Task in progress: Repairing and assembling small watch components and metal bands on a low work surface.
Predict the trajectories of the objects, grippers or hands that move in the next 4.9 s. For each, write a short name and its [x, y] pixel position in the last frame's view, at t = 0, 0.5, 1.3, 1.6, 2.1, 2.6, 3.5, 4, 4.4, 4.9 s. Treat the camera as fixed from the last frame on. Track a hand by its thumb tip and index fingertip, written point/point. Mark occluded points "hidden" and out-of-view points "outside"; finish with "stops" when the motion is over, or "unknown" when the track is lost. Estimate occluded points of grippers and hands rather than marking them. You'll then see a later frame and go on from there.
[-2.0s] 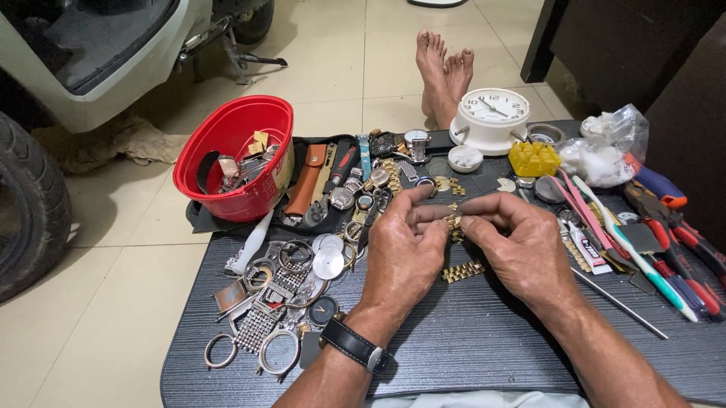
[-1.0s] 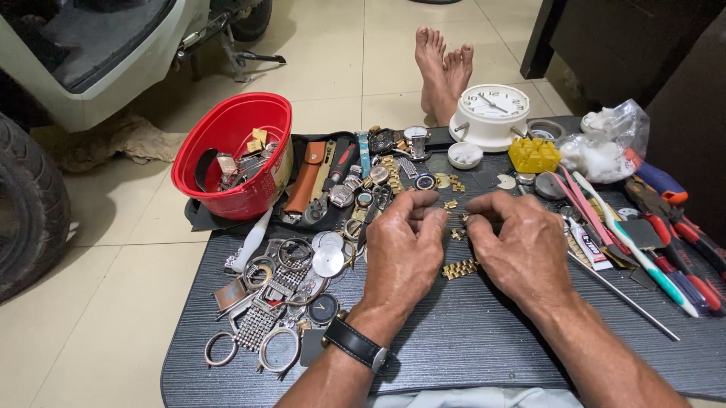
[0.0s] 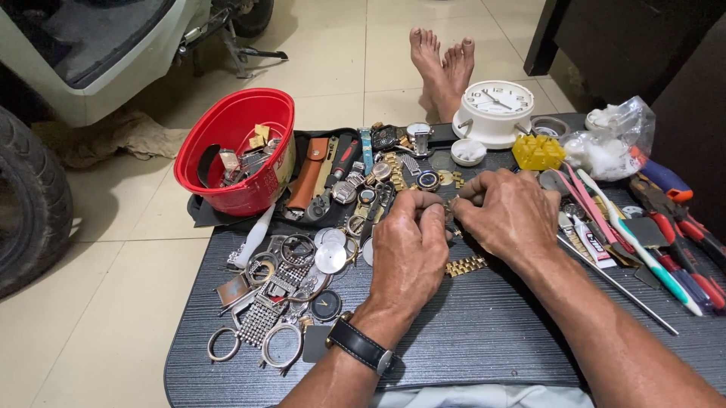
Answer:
short gold watch band section: hidden [443, 213] [453, 214] [452, 214] [442, 213] [441, 212] [443, 215] [429, 207] [415, 201] [414, 201]
small gold band link piece: hidden hidden [460, 223] [459, 224] [482, 206] stops
left hand: [433, 211]/[441, 205] [432, 217]/[445, 207] [441, 219]/[444, 201] [440, 217]/[444, 202] [431, 215]/[438, 201] [436, 214]/[436, 202] [429, 218]/[448, 204] [413, 210]/[429, 196] [401, 205]/[416, 191] [399, 206]/[413, 191]
right hand: [463, 205]/[466, 202] [473, 202]/[477, 195] [464, 212]/[460, 203] [466, 215]/[459, 205] [488, 186]/[481, 175] [515, 182]/[503, 172] [491, 218]/[472, 193] [466, 218]/[440, 198] [445, 215]/[422, 195] [465, 224]/[442, 209]

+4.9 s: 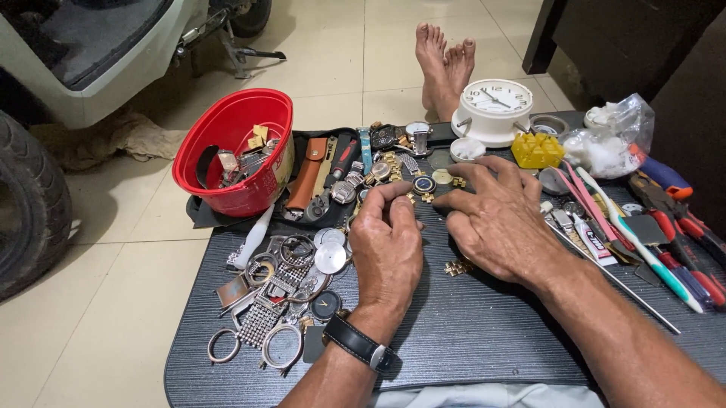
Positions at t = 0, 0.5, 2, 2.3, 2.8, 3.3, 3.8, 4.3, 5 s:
short gold watch band section: [412, 199] [405, 194] [437, 200] [439, 202] [456, 204] [469, 211] [469, 209] [467, 210] [468, 215]
left hand: [396, 205]/[410, 190] [390, 200]/[402, 184] [430, 206]/[433, 192] [433, 210]/[435, 197] [451, 213]/[457, 200] [460, 222]/[456, 202] [460, 221]/[455, 202] [461, 222]/[460, 208] [462, 227]/[464, 222]
right hand: [463, 222]/[440, 207] [427, 201]/[421, 187] [485, 216]/[498, 212] [487, 228]/[495, 228] [507, 205]/[504, 184] [482, 208]/[483, 194] [479, 214]/[476, 198] [478, 221]/[473, 205] [478, 233]/[473, 213]

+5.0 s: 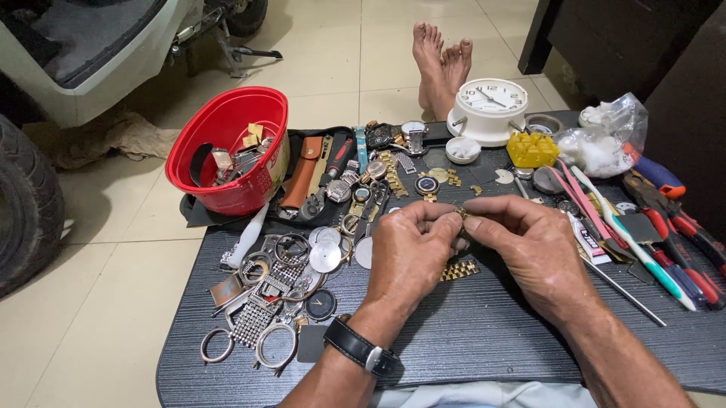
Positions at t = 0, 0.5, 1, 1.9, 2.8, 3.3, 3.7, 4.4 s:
short gold watch band section: [462, 213] [463, 214] [445, 209] stops
left hand: [455, 225]/[458, 220] [452, 216]/[461, 220] [441, 212]/[445, 220] [439, 210]/[442, 214] stops
right hand: [471, 231]/[467, 212] [476, 228]/[483, 200] [506, 215]/[504, 205] [492, 212]/[489, 212] [483, 223]/[510, 193] [481, 224]/[503, 197] [504, 221]/[503, 214] [525, 208]/[525, 205]

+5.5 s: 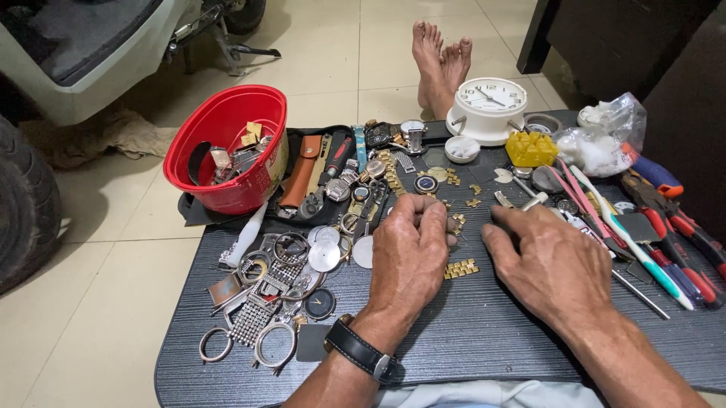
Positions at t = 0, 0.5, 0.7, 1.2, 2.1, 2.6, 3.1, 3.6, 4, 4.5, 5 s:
right hand: [489, 229]/[499, 215] [495, 229]/[488, 219] [492, 228]/[483, 216] [491, 227]/[488, 210] [491, 229]/[492, 224] [479, 221]/[484, 203] [465, 223]/[467, 207] [471, 218]/[478, 204] stops

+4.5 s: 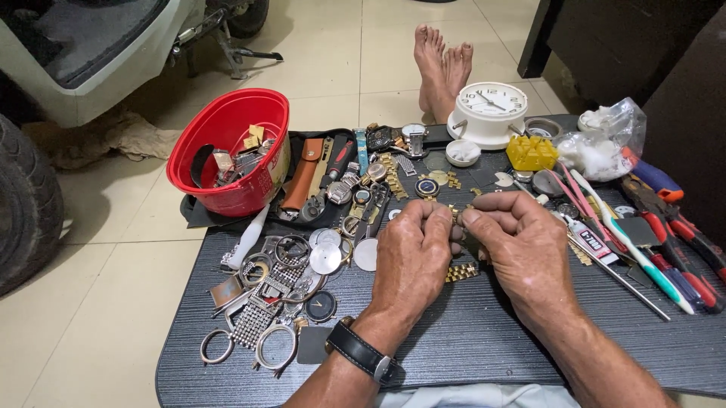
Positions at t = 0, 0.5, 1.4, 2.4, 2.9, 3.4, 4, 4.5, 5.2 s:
left hand: [447, 216]/[450, 218] [448, 217]/[453, 225] [444, 221]/[452, 223] [439, 219]/[449, 223] [441, 222]/[453, 227] [440, 222]/[451, 230] [433, 215]/[444, 220] [429, 208]/[439, 214] [435, 213]/[438, 216]
right hand: [470, 221]/[474, 208] [470, 223]/[476, 209] [475, 217]/[483, 205] [471, 223]/[487, 207] [471, 225]/[488, 209] [464, 230]/[477, 213] [466, 217]/[470, 205] [445, 228]/[451, 221] [459, 227]/[454, 229]

